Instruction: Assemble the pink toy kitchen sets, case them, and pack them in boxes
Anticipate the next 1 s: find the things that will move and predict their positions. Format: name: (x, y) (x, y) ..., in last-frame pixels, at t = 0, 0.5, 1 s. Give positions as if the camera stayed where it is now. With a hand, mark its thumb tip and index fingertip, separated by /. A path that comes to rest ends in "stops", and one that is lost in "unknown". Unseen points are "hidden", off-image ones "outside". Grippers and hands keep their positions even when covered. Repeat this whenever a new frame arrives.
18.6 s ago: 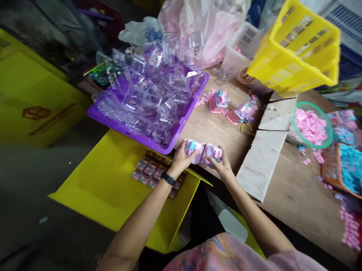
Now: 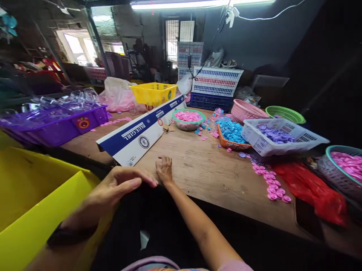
right hand: (158, 162)/(157, 159) (161, 164)/(161, 161) outside

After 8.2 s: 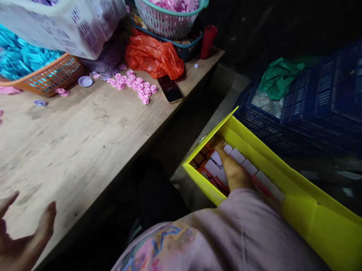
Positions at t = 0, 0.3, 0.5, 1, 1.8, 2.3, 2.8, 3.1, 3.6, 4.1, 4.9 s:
pink toy kitchen set with lilac base: hidden (224, 142) (227, 145) (32, 205) (42, 199) (23, 219) outside outside outside outside outside
right hand: (204, 139)/(208, 139) (223, 148)/(230, 141) (223, 160)/(236, 139) (46, 235)/(50, 182) (39, 180)/(58, 182) (142, 150)/(143, 144) (103, 132)/(102, 131) (36, 122)/(33, 122) outside outside outside

